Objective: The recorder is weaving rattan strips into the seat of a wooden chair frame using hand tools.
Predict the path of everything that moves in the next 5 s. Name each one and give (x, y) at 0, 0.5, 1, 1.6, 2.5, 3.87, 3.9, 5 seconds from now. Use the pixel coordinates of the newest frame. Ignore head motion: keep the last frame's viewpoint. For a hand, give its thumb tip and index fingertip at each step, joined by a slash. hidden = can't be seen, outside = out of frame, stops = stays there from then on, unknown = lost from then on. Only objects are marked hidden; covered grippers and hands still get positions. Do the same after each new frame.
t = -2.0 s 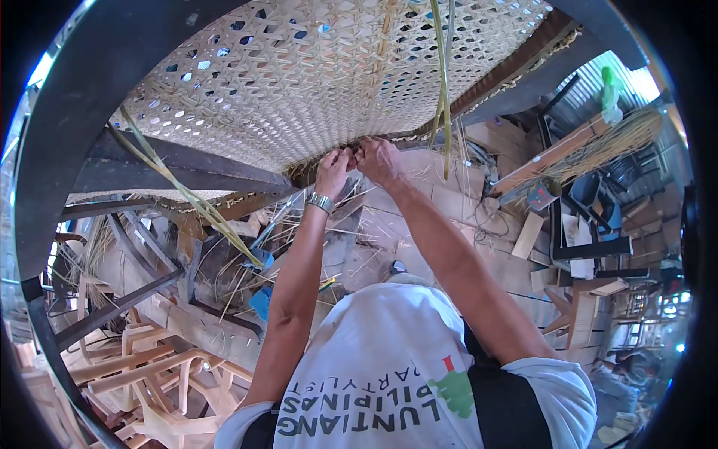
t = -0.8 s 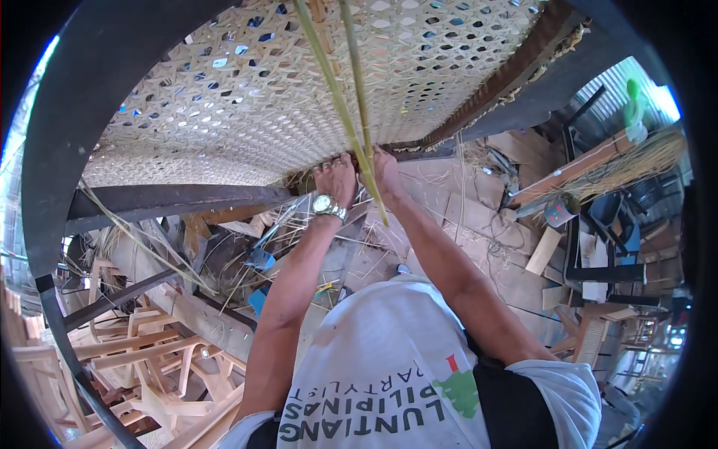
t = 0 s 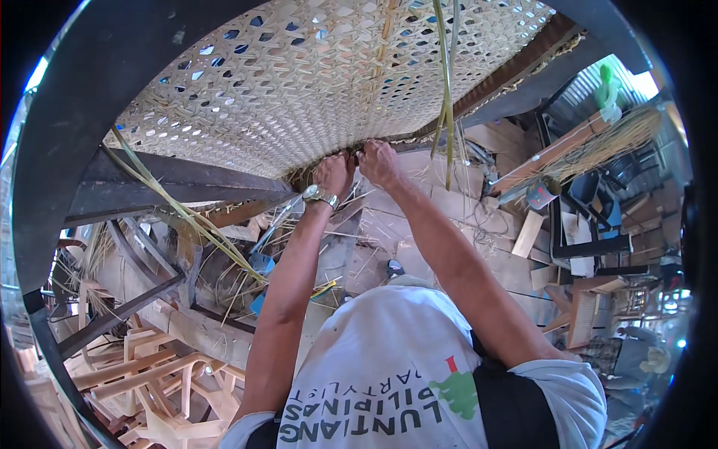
yellow-handled cutting shears: (323, 290) (323, 290) (323, 290) (323, 290) (323, 290) (323, 290) (323, 290) (327, 249)
left hand: (332, 160)/(325, 165) (313, 167)/(307, 171) (321, 168)/(317, 169) (327, 170)/(328, 163) (285, 205)/(296, 212) (289, 256)/(279, 254) (286, 267)/(276, 266) (299, 342)/(295, 341)
right hand: (337, 156)/(344, 151) (318, 167)/(327, 161) (330, 160)/(338, 158) (341, 166)/(346, 165) (370, 255)/(371, 244) (336, 248)/(335, 243) (338, 251)/(336, 244) (328, 276)/(316, 277)

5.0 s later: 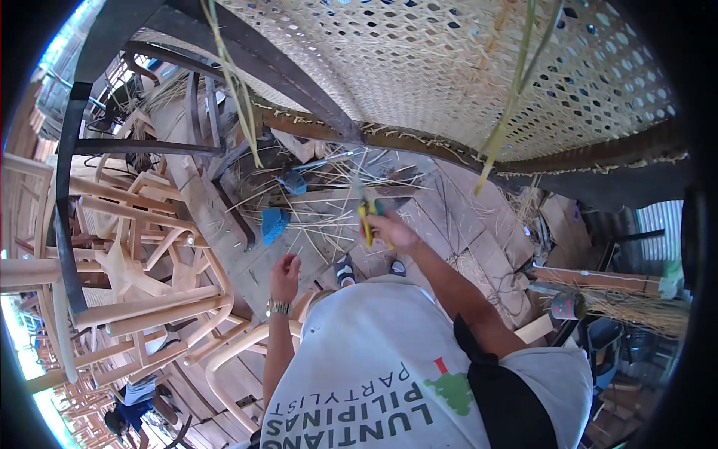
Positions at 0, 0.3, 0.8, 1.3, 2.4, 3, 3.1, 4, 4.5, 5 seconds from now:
yellow-handled cutting shears: (366, 210) (401, 183) (402, 168) (407, 167) (456, 199) (432, 169) (428, 159) (399, 145) (390, 137) (469, 240)
left hand: (278, 259)/(277, 257) (323, 244)/(321, 241) (297, 306)/(297, 307) (304, 316)/(302, 317) (353, 214)/(350, 206) (370, 144)/(348, 117) (369, 148)/(350, 122) (364, 171)/(355, 133) (315, 251)/(302, 225) (357, 227)/(356, 211)
right hand: (346, 226)/(336, 220) (389, 180)/(365, 179) (391, 162)/(361, 166) (384, 173)/(373, 178) (443, 192)/(409, 187) (404, 170)/(393, 181) (398, 171)/(402, 165) (376, 167)/(384, 135) (370, 161)/(373, 134) (441, 241)/(436, 235)

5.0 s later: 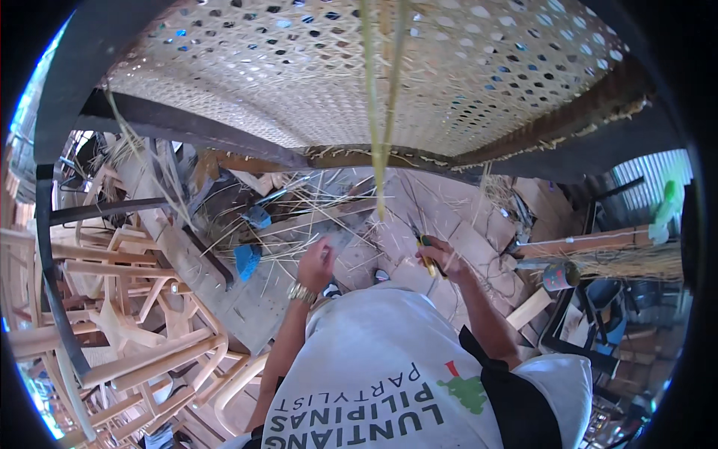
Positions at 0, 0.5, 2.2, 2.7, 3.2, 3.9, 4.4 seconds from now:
yellow-handled cutting shears: (424, 247) (414, 216) (412, 185) (415, 183) (406, 188) (284, 240) hidden
left hand: (314, 254)/(310, 239) (355, 162)/(344, 148) (340, 151)/(337, 150) (326, 223)/(322, 217) (291, 259)/(289, 256) (223, 252)/(217, 243) (287, 251)/(281, 238)
right hand: (401, 250)/(397, 245) (395, 225)/(386, 223) (393, 193)/(389, 193) (384, 208)/(389, 192) (378, 210)/(389, 185) (241, 288)/(231, 254) (337, 270)/(336, 266)

